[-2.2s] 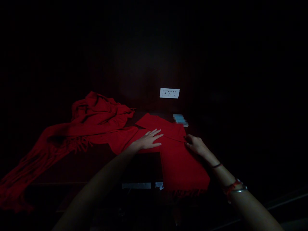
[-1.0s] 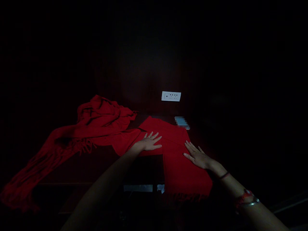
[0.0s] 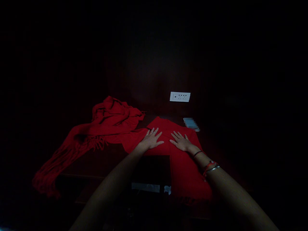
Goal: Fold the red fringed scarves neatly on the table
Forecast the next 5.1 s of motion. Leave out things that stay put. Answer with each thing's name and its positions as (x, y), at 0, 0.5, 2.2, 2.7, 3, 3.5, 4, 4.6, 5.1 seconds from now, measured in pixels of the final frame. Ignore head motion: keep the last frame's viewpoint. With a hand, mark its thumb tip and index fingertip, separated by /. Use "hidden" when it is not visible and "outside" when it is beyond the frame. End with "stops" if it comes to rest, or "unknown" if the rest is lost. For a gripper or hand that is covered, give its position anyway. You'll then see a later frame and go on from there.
red fringed scarf: (174, 145) (167, 141) (172, 145) (183, 145) (185, 146) (183, 142) (182, 144) (165, 141) (165, 136)
left hand: (164, 142)/(161, 132) (127, 132)/(129, 130) (165, 137)/(165, 135) (163, 140)/(161, 133) (163, 139)/(161, 132) (162, 141)/(161, 134) (162, 135)/(162, 130) (151, 133)/(151, 127) (149, 131)/(150, 126)
right hand: (169, 140)/(171, 134) (152, 138)/(150, 133) (176, 132)/(176, 128) unknown

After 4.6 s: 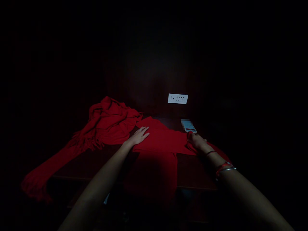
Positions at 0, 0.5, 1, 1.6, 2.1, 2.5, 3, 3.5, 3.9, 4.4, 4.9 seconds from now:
left hand: (149, 134)/(148, 128) (146, 132)/(148, 128) (145, 133)/(146, 127) (146, 134)/(146, 129) (148, 134)/(145, 128) (147, 133)/(145, 129) (146, 132)/(146, 128) (153, 140)/(153, 132) (155, 142)/(157, 135) (162, 149)/(164, 140) (159, 145)/(159, 137)
right hand: (187, 139)/(190, 136) (221, 110)/(219, 111) (172, 135)/(173, 132) (175, 136)/(176, 135) (180, 137)/(180, 131) (185, 134)/(185, 130) (190, 133)/(189, 128) (172, 136)/(171, 131) (177, 135)/(177, 132) (183, 130)/(182, 124) (166, 149)/(164, 139)

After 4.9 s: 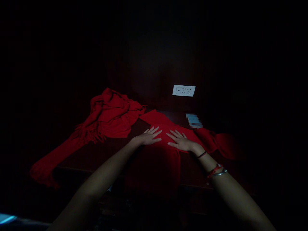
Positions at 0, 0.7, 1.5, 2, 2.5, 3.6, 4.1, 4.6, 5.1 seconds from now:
red fringed scarf: (165, 141) (170, 139) (172, 137) (171, 137) (172, 138) (170, 138) (171, 138) (168, 139) (167, 138)
left hand: (161, 140)/(162, 131) (162, 142)/(165, 133) (165, 144)/(166, 133) (157, 143)/(162, 132) (154, 142)/(160, 137) (164, 144)/(165, 135) (166, 142)/(166, 131) (162, 135)/(159, 127) (156, 130)/(154, 124)
right hand: (168, 145)/(167, 134) (179, 146)/(183, 147) (185, 140)/(183, 139) (185, 139)/(182, 139) (187, 140)/(184, 139) (178, 139)/(177, 133) (205, 134)/(204, 129) (170, 134)/(172, 126) (161, 129)/(163, 123)

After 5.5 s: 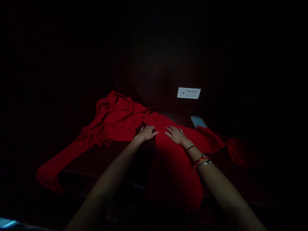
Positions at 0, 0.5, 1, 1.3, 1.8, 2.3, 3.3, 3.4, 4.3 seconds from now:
left hand: (158, 132)/(155, 127) (162, 131)/(160, 126) (159, 129)/(153, 126) (162, 133)/(160, 126) (158, 129)/(154, 125) (163, 135)/(162, 129) unknown
right hand: (166, 132)/(166, 127) (166, 134)/(167, 129) (170, 134)/(172, 129) (170, 133)/(173, 127) (171, 131)/(174, 125) (176, 137)/(179, 130) (216, 144)/(216, 142) (219, 140)/(218, 141) unknown

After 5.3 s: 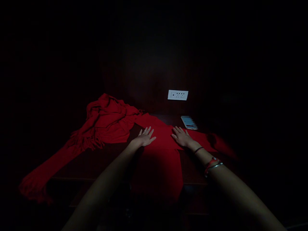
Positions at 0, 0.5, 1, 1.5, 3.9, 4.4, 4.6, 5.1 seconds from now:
red fringed scarf: (164, 140) (162, 140) (163, 141) (163, 140) (165, 140) (169, 139) (188, 131) (206, 139)
left hand: (157, 138)/(153, 130) (153, 138)/(150, 131) (157, 139)/(154, 131) (153, 135)/(148, 127) unknown
right hand: (171, 134)/(172, 128) (168, 135)/(168, 130) (163, 140)/(164, 133) (176, 134)/(178, 130) (169, 130)/(176, 124) (173, 123)/(177, 110) (190, 112)/(196, 101) (217, 125)/(222, 117)

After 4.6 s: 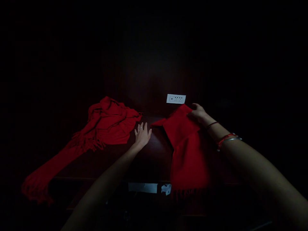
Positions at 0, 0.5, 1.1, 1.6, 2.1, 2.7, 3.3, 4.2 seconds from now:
red fringed scarf: (185, 133) (203, 141) (200, 119) (178, 121) (192, 146) (181, 144) (178, 140) (172, 144)
left hand: (151, 130)/(146, 123) (185, 145)/(182, 142) (168, 132)/(168, 130) (144, 129)/(146, 128) unknown
right hand: (188, 115)/(193, 105) (212, 128)/(218, 120) (199, 90)/(202, 79) (194, 106)/(199, 99) (209, 137)/(214, 131) (195, 137)/(198, 131) (191, 134)/(193, 129) (193, 151)/(193, 138)

